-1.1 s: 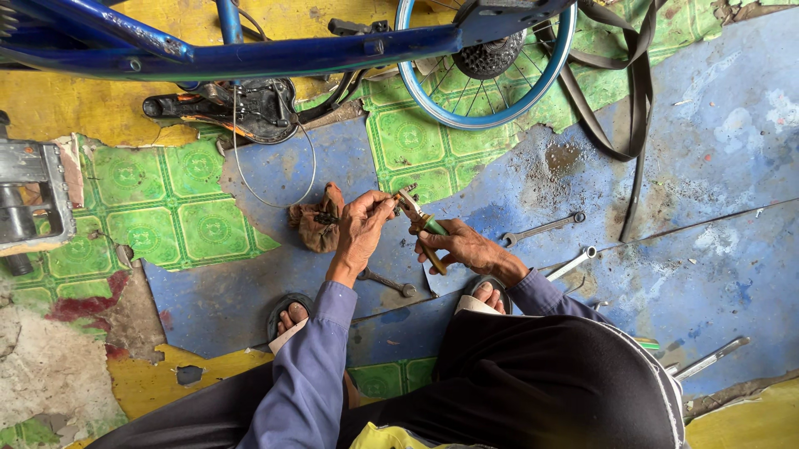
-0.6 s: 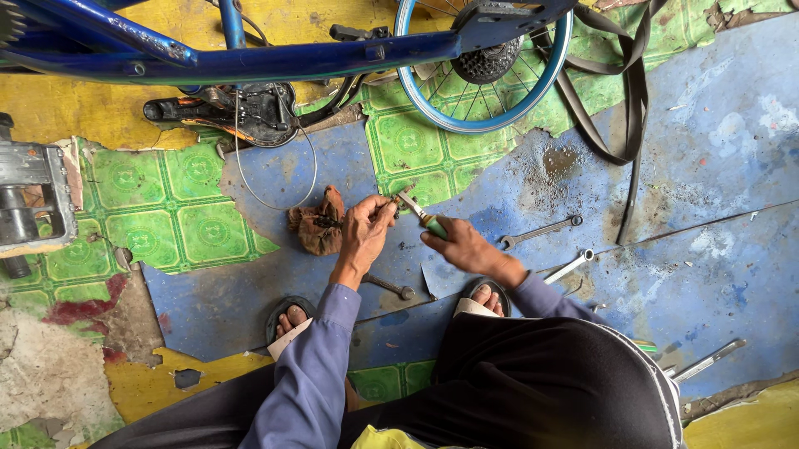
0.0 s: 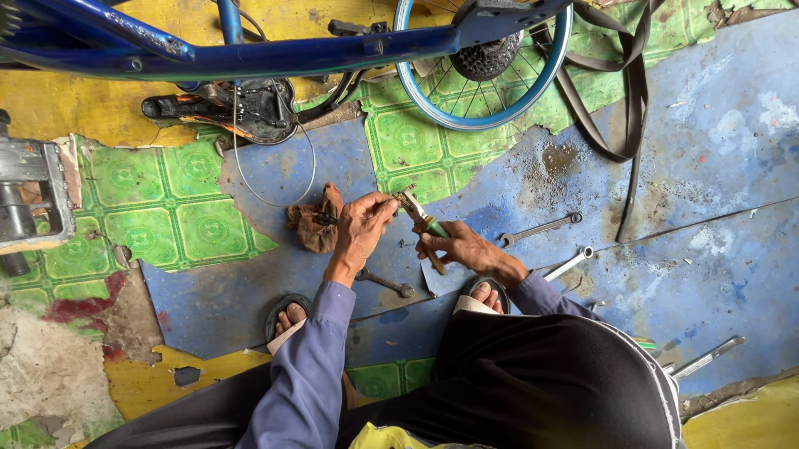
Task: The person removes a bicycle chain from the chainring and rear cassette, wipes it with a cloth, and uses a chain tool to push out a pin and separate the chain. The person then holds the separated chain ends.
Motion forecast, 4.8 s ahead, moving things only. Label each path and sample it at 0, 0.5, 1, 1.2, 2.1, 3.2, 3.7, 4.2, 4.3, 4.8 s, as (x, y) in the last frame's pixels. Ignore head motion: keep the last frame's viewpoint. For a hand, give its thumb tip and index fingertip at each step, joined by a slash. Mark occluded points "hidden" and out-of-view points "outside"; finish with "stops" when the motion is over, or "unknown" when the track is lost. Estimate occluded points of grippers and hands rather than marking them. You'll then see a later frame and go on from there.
green and yellow handled pliers: (422, 222) (437, 202) (435, 215) (431, 214) (444, 194) (426, 224) (429, 219) (458, 185) (447, 199) (429, 213)
bicycle chain: (402, 195) (408, 179) (413, 181) (412, 179) (409, 174) (408, 187) (405, 194) (412, 161) (418, 158) (422, 160)
left hand: (395, 202)/(397, 204) (406, 191)/(410, 195) (402, 195)/(405, 196) (398, 198)/(399, 201) (402, 191)/(412, 191) (399, 188)/(411, 193) (394, 188)/(403, 194) (390, 179)/(402, 182) (394, 181)/(402, 184) (392, 203)/(397, 204)
right hand: (422, 236)/(415, 233) (437, 218)/(445, 189) (431, 229)/(424, 224) (430, 233)/(428, 215) (442, 210)/(427, 205) (427, 241)/(423, 204) (434, 229)/(417, 229) (453, 211)/(443, 208) (442, 216)/(437, 209) (431, 221)/(421, 229)

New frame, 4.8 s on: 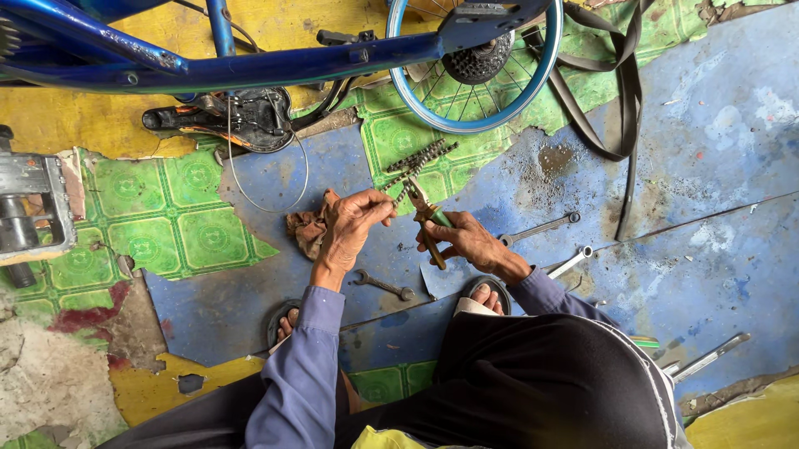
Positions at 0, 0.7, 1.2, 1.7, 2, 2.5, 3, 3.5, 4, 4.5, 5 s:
green and yellow handled pliers: (426, 216) (425, 216) (424, 217) (418, 218) (418, 217) (421, 204) (414, 214) (412, 222) (422, 223) (428, 236) (418, 164)
bicycle chain: (417, 163) (416, 167) (415, 162) (416, 169) (415, 167) (415, 168) (414, 168) (414, 169) (410, 170) (408, 172) (399, 186)
left hand: (388, 207)/(393, 208) (387, 208)/(388, 213) (394, 206)/(398, 206) (382, 200)/(390, 204) (375, 200)/(387, 200) (391, 191)/(397, 200) (379, 196)/(391, 202) (381, 184)/(400, 193) (371, 184)/(384, 196) (371, 186)/(372, 204) (383, 194)/(388, 211)
right hand: (428, 224)/(419, 232) (425, 226)/(418, 229) (423, 233)/(425, 207) (419, 229)/(410, 230) (421, 225)/(408, 227) (423, 224)/(426, 189) (421, 215)/(403, 224) (419, 238)/(419, 199) (423, 241)/(415, 237) (429, 255)/(422, 250) (405, 188)/(403, 176)

